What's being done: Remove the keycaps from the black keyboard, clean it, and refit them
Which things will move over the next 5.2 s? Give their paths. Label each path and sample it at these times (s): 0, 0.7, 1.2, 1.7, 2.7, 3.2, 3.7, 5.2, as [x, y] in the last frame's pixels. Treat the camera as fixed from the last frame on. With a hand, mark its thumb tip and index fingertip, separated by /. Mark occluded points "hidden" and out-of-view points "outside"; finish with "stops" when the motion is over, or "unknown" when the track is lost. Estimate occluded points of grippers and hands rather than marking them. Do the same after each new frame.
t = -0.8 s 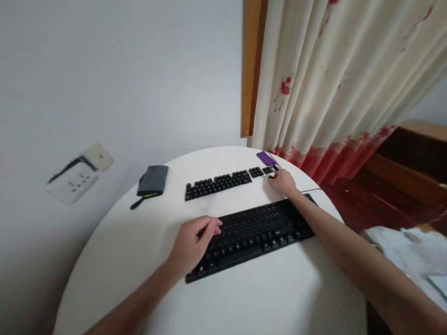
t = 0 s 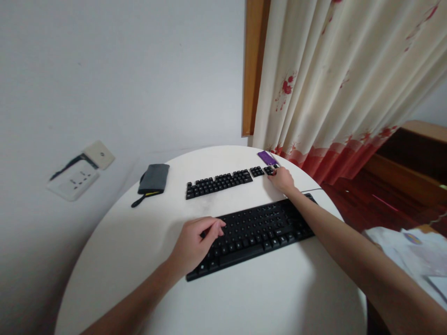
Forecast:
wire keycap puller: [277, 168] [277, 167] [340, 188] [340, 202] [329, 199] [315, 195] [246, 221] [244, 229]
small black keycap: hidden hidden hidden hidden [319, 206] [294, 201] [229, 225] [230, 228]
left hand: [219, 223]/[224, 229] [220, 225]/[225, 232] [220, 225]/[223, 232] [221, 225]/[225, 231] [221, 226]/[225, 232] [222, 225]/[226, 222] [227, 228]/[229, 217] [229, 232]/[229, 225]
right hand: [270, 177]/[272, 177] [272, 172]/[275, 173] [332, 182]/[324, 190] [330, 198]/[326, 203] [322, 194]/[318, 205] [306, 191]/[301, 198] [238, 221]/[233, 222] [235, 234]/[231, 233]

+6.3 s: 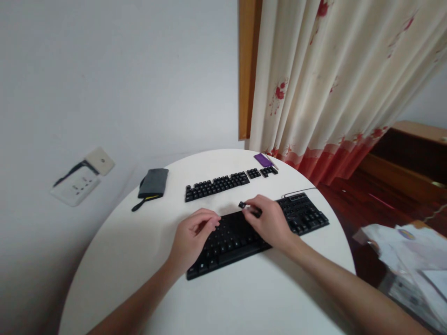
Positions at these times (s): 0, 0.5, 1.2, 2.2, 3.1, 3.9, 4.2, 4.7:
wire keycap puller: [254, 210] [278, 171] [275, 170] [275, 169] [331, 180] [321, 196] [327, 195] [330, 197]
small black keycap: [242, 205] [274, 178] [271, 174] stops
left hand: [216, 219]/[221, 224] [217, 222]/[221, 227] [222, 228]/[225, 234] stops
right hand: [247, 209]/[245, 207] [276, 180]/[278, 180] [272, 177]/[274, 176] [274, 176]/[273, 175] [324, 174]/[321, 185] [311, 198]/[314, 205] [318, 191]/[317, 202] [325, 190]/[324, 201]

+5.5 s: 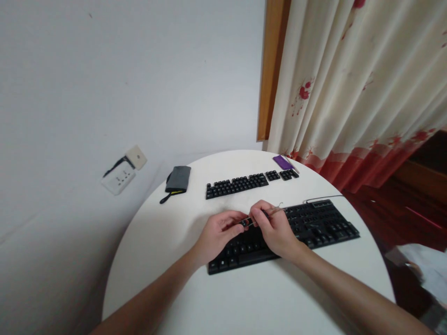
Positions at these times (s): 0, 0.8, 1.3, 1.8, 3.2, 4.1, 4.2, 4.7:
wire keycap puller: [261, 216] [267, 215] [256, 223] [287, 188] [301, 176] stops
small black keycap: [245, 223] [245, 222] [242, 221] [274, 186] [295, 178] stops
left hand: [245, 226]/[246, 219] [245, 227]/[245, 220] [244, 226]/[239, 220] [233, 211]/[233, 208] stops
right hand: [252, 209]/[254, 222] [267, 201]/[263, 216] [246, 228]/[244, 225] [277, 191]/[277, 191] [299, 181]/[302, 182] [297, 180]/[298, 180] stops

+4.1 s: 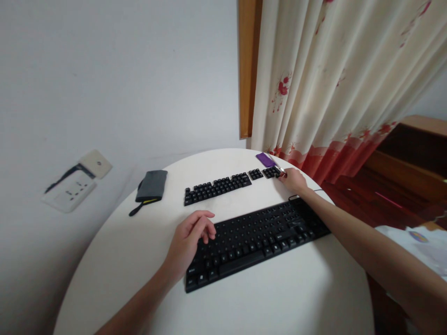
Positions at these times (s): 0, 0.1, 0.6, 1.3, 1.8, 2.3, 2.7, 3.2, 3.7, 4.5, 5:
wire keycap puller: [283, 173] [283, 173] [283, 173] [283, 172] [282, 173] [288, 169] [276, 180] [247, 214] [240, 238] [234, 256] [233, 257]
wide black Shift keycap: [191, 274] [191, 274] [191, 274] [191, 274] [191, 274] [191, 274] [191, 274] [191, 274] [191, 274] [191, 274] [198, 281]
left hand: [208, 217]/[213, 218] [208, 218]/[214, 219] [208, 217]/[214, 219] [209, 217]/[214, 220] [209, 217]/[214, 220] [208, 217]/[211, 220] [195, 237]/[198, 228] [212, 236]/[216, 229] [217, 283]/[217, 266] [214, 290]/[215, 270] [214, 288]/[213, 274]
right hand: [280, 178]/[282, 178] [280, 178]/[282, 178] [279, 177]/[283, 178] [280, 176]/[283, 178] [279, 176]/[283, 178] [282, 171]/[286, 174] [277, 167]/[263, 177] [245, 206]/[246, 215] [231, 229]/[236, 238] [223, 249]/[232, 259] [221, 258]/[228, 266]

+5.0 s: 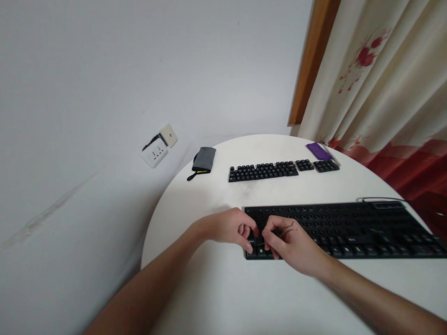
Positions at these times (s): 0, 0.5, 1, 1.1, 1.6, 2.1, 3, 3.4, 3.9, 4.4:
wire keycap puller: [275, 236] [277, 228] [280, 223] [284, 218] stops
wide black Shift keycap: [255, 242] [255, 239] [254, 232] [250, 222] [232, 189] [234, 185] stops
left hand: [251, 257]/[251, 245] [256, 251]/[256, 241] [249, 241]/[255, 236] [247, 230]/[252, 226] [232, 192]/[234, 188] [233, 187]/[233, 185] [231, 185]/[232, 185] [234, 189]/[235, 185] [233, 187]/[232, 174] [231, 188]/[224, 171]
right hand: [262, 233]/[268, 243] [264, 227]/[269, 238] [273, 215]/[276, 225] [277, 209]/[279, 220] stops

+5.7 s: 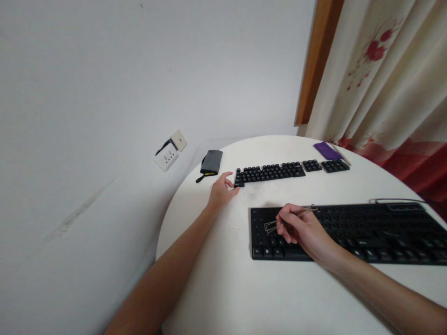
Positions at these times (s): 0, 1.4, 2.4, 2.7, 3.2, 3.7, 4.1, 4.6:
wire keycap puller: [288, 218] [292, 214] [284, 224] [279, 232] [284, 219] [295, 215] stops
small black keycap: hidden hidden [275, 241] [275, 239] [274, 236] [276, 223] hidden hidden
left hand: [237, 188]/[233, 174] [236, 188]/[232, 175] [244, 190]/[247, 188] [250, 196]/[255, 195] [271, 237]/[271, 238] [275, 227]/[278, 220] [277, 223]/[281, 223] [277, 221]/[282, 220]
right hand: [278, 212]/[282, 223] [283, 210]/[284, 210] [275, 225]/[275, 229] [271, 239]/[271, 244] [274, 222]/[279, 233] [283, 211]/[283, 221] stops

